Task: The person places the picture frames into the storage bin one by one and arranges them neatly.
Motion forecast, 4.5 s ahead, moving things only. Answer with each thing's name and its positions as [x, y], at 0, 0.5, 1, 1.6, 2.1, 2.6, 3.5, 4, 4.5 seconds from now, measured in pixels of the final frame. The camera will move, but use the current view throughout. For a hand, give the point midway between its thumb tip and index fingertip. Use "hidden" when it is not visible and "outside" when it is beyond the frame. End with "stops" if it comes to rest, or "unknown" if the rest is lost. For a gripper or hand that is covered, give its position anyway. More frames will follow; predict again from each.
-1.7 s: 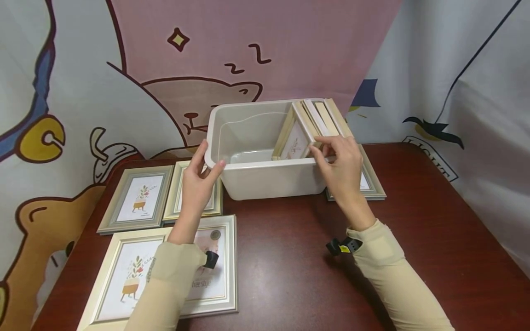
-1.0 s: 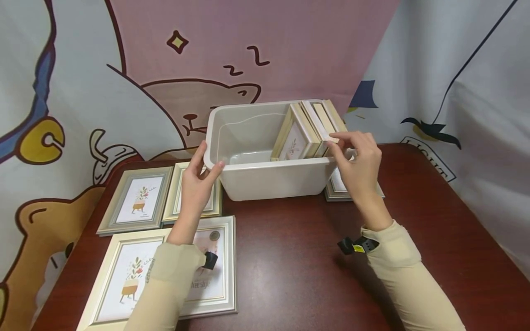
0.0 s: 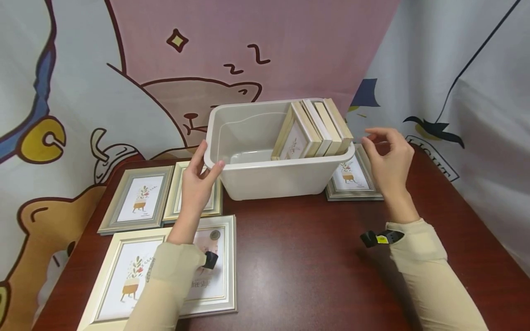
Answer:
silver-gray picture frame with plant print: [352, 174] [352, 174] [352, 174] [347, 176] [358, 199] [374, 210] [419, 165] [430, 112] [423, 70]
right hand: [373, 132] [372, 139] [369, 142] [367, 156] [376, 171] [398, 165] [460, 129] [492, 88] [503, 48]

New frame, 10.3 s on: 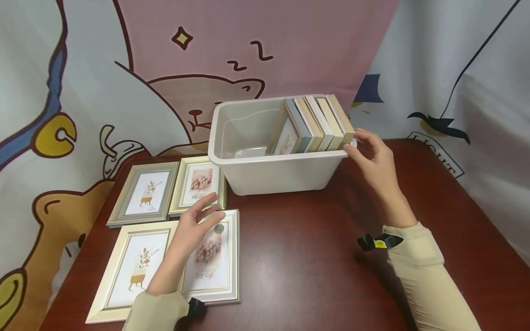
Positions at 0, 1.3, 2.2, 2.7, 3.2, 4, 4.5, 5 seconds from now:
white picture frame with pink flower print: [207, 256] [207, 256] [209, 259] [213, 262] [234, 248] [260, 233] [271, 224] [275, 219]
left hand: [225, 203] [241, 230] [249, 240] [251, 245] [268, 256] [278, 261] [283, 265] [283, 270]

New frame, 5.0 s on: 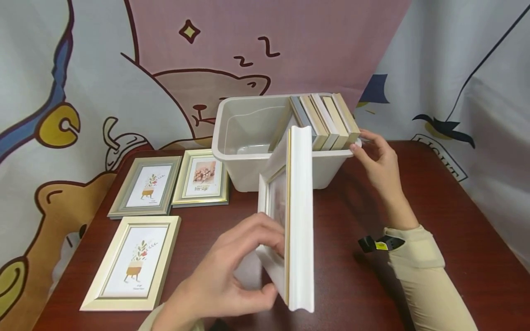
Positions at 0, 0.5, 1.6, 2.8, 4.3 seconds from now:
white picture frame with pink flower print: [286, 216] [277, 193] [260, 124] [281, 104] [287, 127]
left hand: [288, 267] [278, 254] [274, 178] [291, 124] [296, 136]

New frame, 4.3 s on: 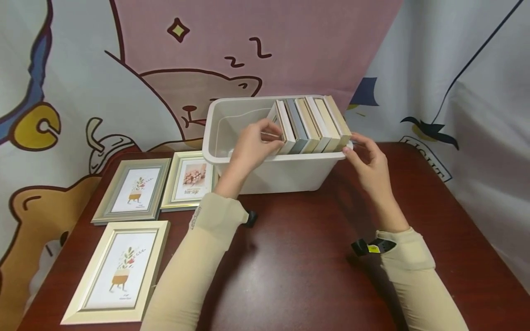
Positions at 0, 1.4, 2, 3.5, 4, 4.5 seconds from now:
cream picture frame with plant print: [122, 270] [122, 270] [122, 270] [119, 269] [125, 247] [137, 220]
left hand: [289, 138] [220, 160] [179, 199] [163, 241] [158, 240] [157, 232]

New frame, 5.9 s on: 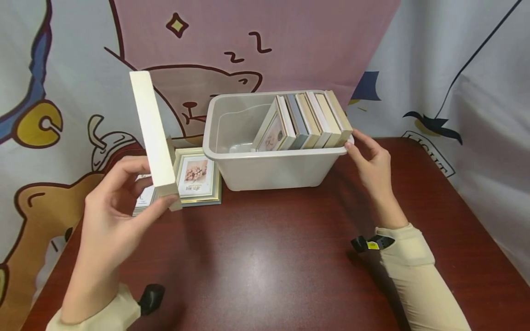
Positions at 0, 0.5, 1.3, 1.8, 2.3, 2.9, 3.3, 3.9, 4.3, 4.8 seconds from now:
cream picture frame with plant print: [156, 143] [178, 92] [228, 63] [248, 88] [265, 114] [273, 125] stops
left hand: [172, 183] [195, 148] [241, 117] [256, 118] [273, 125] [283, 132] [288, 127] [280, 120] [246, 111] [204, 128]

